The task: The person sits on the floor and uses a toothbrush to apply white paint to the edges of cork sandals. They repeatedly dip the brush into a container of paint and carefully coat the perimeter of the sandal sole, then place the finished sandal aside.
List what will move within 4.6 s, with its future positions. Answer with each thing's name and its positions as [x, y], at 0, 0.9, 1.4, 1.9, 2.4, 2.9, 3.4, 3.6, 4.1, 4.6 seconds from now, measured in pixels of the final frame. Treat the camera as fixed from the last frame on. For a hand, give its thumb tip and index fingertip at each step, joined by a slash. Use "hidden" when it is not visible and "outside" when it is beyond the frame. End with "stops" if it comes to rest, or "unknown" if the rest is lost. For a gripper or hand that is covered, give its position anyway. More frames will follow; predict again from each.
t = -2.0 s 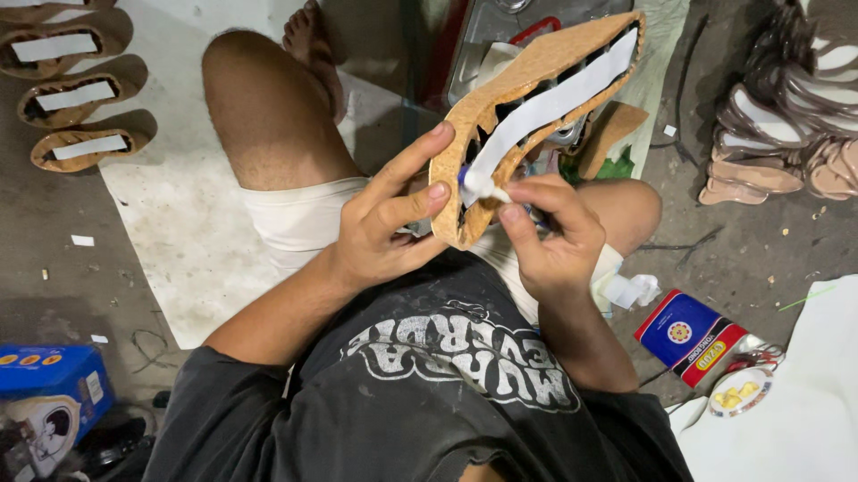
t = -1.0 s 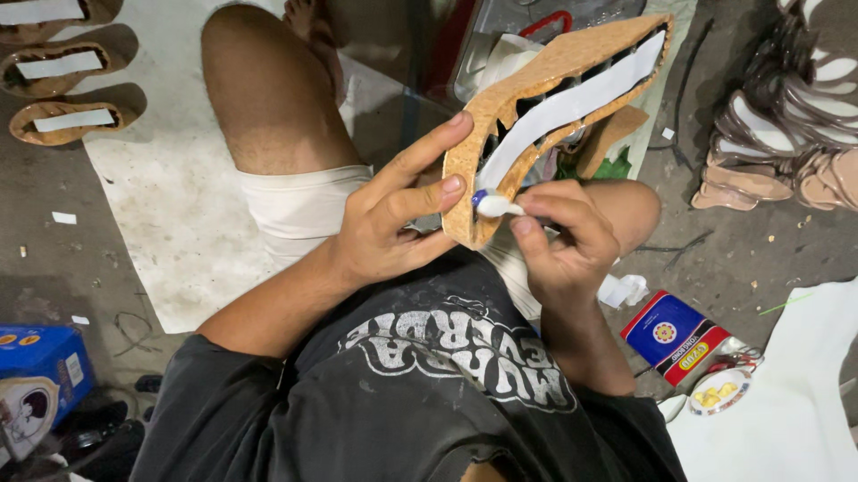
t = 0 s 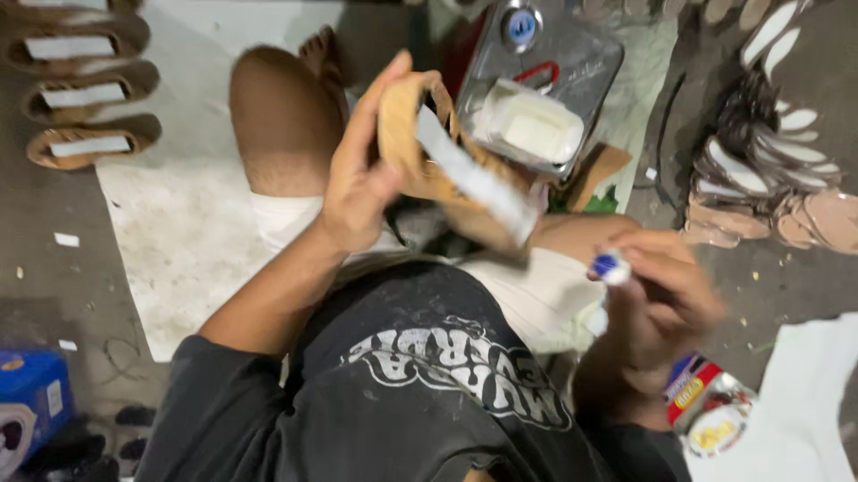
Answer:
cork wedge sandal sole with white strip: [453, 161] [495, 237] [497, 239] [498, 237] [499, 221] [485, 129] [434, 2] [305, 29] [190, 141] [194, 238]
white and blue toothbrush: [625, 278] [547, 167] [555, 182] [550, 186] [590, 163] [675, 303] [639, 161] [524, 153] [406, 176] [510, 139]
left hand: [398, 172]/[397, 69] [408, 160]/[499, 73] [417, 165]/[507, 81] [417, 172]/[508, 76] [406, 157]/[493, 64] [356, 28]/outside [475, 206]/[375, 83] [464, 179]/[358, 98] [345, 200]/[255, 180] [243, 224]/[245, 233]
right hand: [603, 267]/[609, 245] [558, 185]/[569, 165] [565, 189]/[575, 170] [558, 191]/[563, 174] [605, 200]/[612, 176] [542, 321]/[609, 276] [491, 162]/[572, 150] [442, 165]/[468, 139] [314, 212]/[354, 171] [427, 161]/[464, 143]

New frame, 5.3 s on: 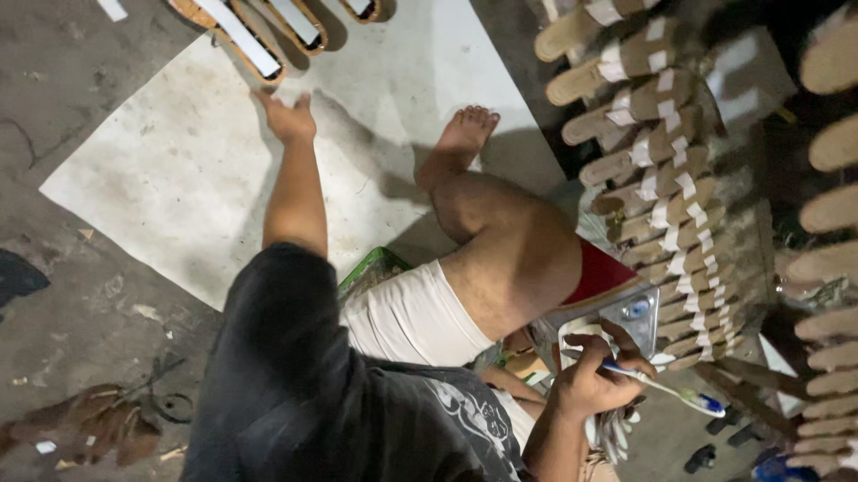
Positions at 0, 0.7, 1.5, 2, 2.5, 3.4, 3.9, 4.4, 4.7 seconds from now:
cork wedge sandal sole with white strip: [591, 363] [591, 363] [554, 366] [553, 363] [546, 385] [612, 411] [615, 433] [628, 381] [621, 266]
white and blue toothbrush: [660, 386] [624, 457] [552, 388] [563, 384] [559, 427] outside outside outside [654, 359]
left hand: [308, 79]/[244, 71] [624, 186]/[635, 146] [641, 168]/[626, 140] [653, 158]/[638, 129] [638, 190]/[638, 165] [600, 267]/[633, 243] [658, 347]/[722, 346] [674, 412]/[715, 467] [687, 339]/[683, 297]
right hand: [597, 342]/[623, 360] [604, 407]/[610, 428] [552, 372]/[555, 387] [557, 369]/[561, 384] [558, 407]/[556, 418] [596, 455]/[603, 476] outside outside [646, 362]/[650, 361]

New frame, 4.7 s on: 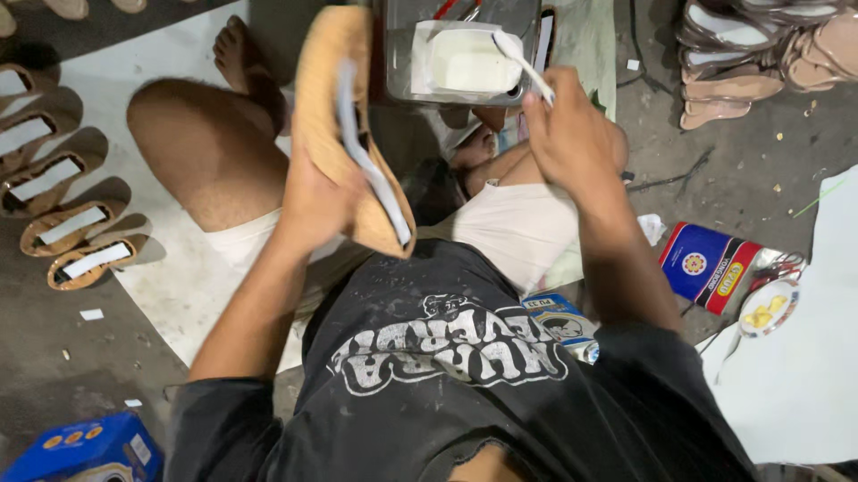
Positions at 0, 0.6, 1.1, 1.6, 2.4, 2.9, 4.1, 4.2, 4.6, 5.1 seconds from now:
cork wedge sandal sole with white strip: [349, 134] [360, 166] [426, 205] [432, 211] [437, 215] [432, 204] [390, 159] [385, 161] [381, 155] [411, 152]
white and blue toothbrush: [539, 80] [525, 71] [486, 145] [466, 162] [472, 166] [471, 180] [472, 251] [504, 183] [503, 66] [481, 188]
left hand: [352, 164]/[349, 108] [300, 142]/[368, 143] [359, 175]/[423, 176] [367, 189]/[424, 168] [371, 189]/[429, 164] [366, 191]/[413, 142] [317, 139]/[386, 130] [316, 134]/[388, 129] [334, 154]/[384, 149] [358, 176]/[380, 126]
right hand: [533, 99]/[543, 86] [517, 88]/[515, 75] [489, 159]/[492, 140] [476, 162]/[479, 148] [480, 171]/[483, 159] [480, 178]/[482, 171] [498, 237]/[490, 233] [513, 172]/[507, 162] [509, 75]/[507, 65] [489, 192]/[486, 175]

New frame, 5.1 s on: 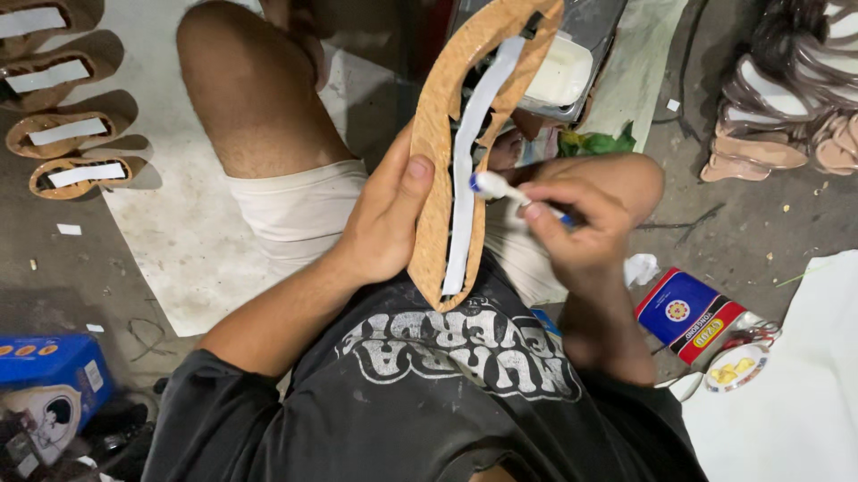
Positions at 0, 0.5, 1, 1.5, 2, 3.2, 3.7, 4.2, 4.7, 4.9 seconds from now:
cork wedge sandal sole with white strip: [466, 147] [483, 159] [472, 156] [427, 126] [441, 121] [452, 144] [454, 146] [443, 149] [436, 150] [509, 142]
white and blue toothbrush: [526, 199] [523, 198] [514, 230] [559, 76] [549, 175] [509, 234] [506, 230] [739, 145] [693, 136] [672, 118]
left hand: [421, 164]/[443, 113] [439, 180]/[452, 118] [427, 170]/[438, 112] [380, 138]/[412, 112] [395, 134]/[417, 90] [413, 147]/[435, 96] [415, 146]/[441, 102] [439, 162]/[399, 86] [427, 152]/[418, 89] [428, 147]/[475, 115]
right hand: [533, 205]/[534, 188] [530, 199]/[535, 187] [520, 225]/[527, 220] [562, 86]/[567, 75] [558, 186]/[559, 168] [514, 225]/[519, 219] [509, 218]/[517, 219] [709, 151]/[691, 139] [633, 134]/[640, 114] [606, 151]/[637, 65]

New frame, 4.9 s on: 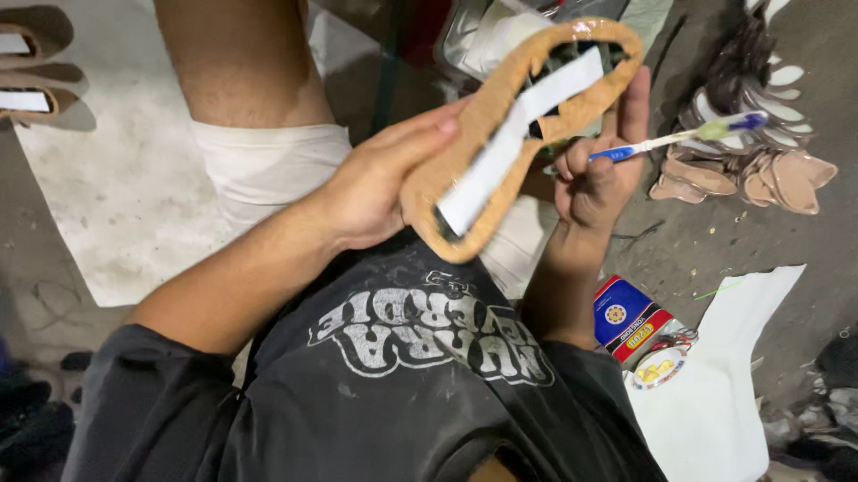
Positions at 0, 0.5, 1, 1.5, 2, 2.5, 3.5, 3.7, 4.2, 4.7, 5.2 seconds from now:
cork wedge sandal sole with white strip: [516, 134] [563, 142] [605, 164] [596, 159] [577, 151] [580, 143] [391, 63] [379, 97] [429, 107] [510, 123] [508, 140]
white and blue toothbrush: [662, 141] [709, 123] [687, 112] [672, 119] [656, 123] [690, 200] [647, 204] [576, 105] [576, 120] [551, 191] [551, 203]
left hand: [448, 120]/[493, 98] [459, 102]/[519, 115] [561, 283]/[593, 157] [565, 271]/[594, 176] [565, 259]/[504, 81] [425, 119]/[407, 94] outside outside/[383, 2] [339, 38]/outside [454, 200]/[443, 114] [458, 213]/[452, 129]
right hand: [602, 160]/[636, 86] [662, 154]/[637, 92] [633, 190]/[595, 136] [615, 197]/[573, 147] [600, 198]/[558, 151] [673, 195]/[652, 157] [625, 216]/[601, 170] [586, 129]/[591, 109] [576, 131]/[579, 121] [560, 206]/[565, 188] [558, 204]/[568, 194]

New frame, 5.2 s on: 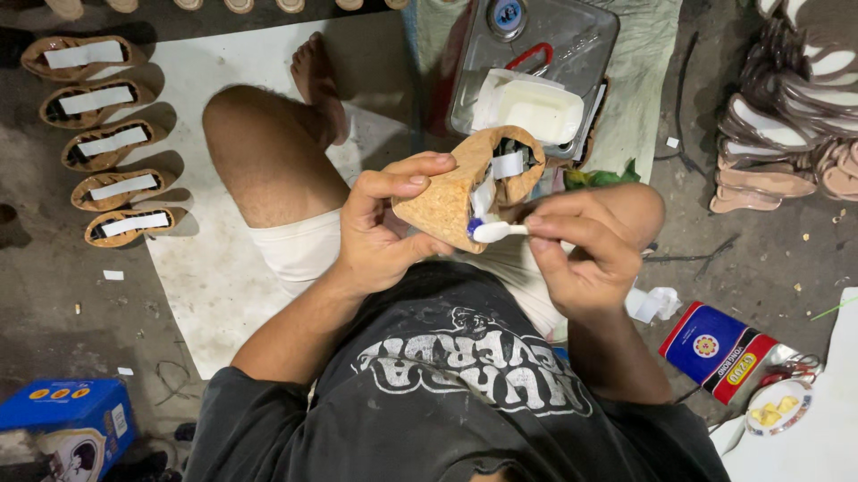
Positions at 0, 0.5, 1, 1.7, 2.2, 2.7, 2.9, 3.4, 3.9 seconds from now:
cork wedge sandal sole with white strip: [469, 187] [471, 214] [454, 198] [439, 216] [442, 207] [420, 167] [427, 180] [438, 201] [355, 145]
white and blue toothbrush: [528, 229] [545, 209] [539, 132] [530, 118] [505, 166] [496, 189] [616, 139] [551, 151] [462, 177]
left hand: [444, 253]/[420, 191] [441, 255]/[431, 186] [400, 132]/[427, 84] [398, 100]/[443, 78] [391, 89]/[437, 70] [376, 99]/[423, 100] [413, 137]/[421, 119] [445, 181]/[424, 96] [324, 133]/[372, 131]
right hand: [537, 228]/[540, 218] [548, 208]/[552, 201] [548, 146]/[553, 133] [539, 132]/[539, 121] [522, 180]/[519, 162] [518, 187]/[512, 170] [565, 154]/[573, 133] [531, 148]/[504, 127] [464, 190]/[464, 177]

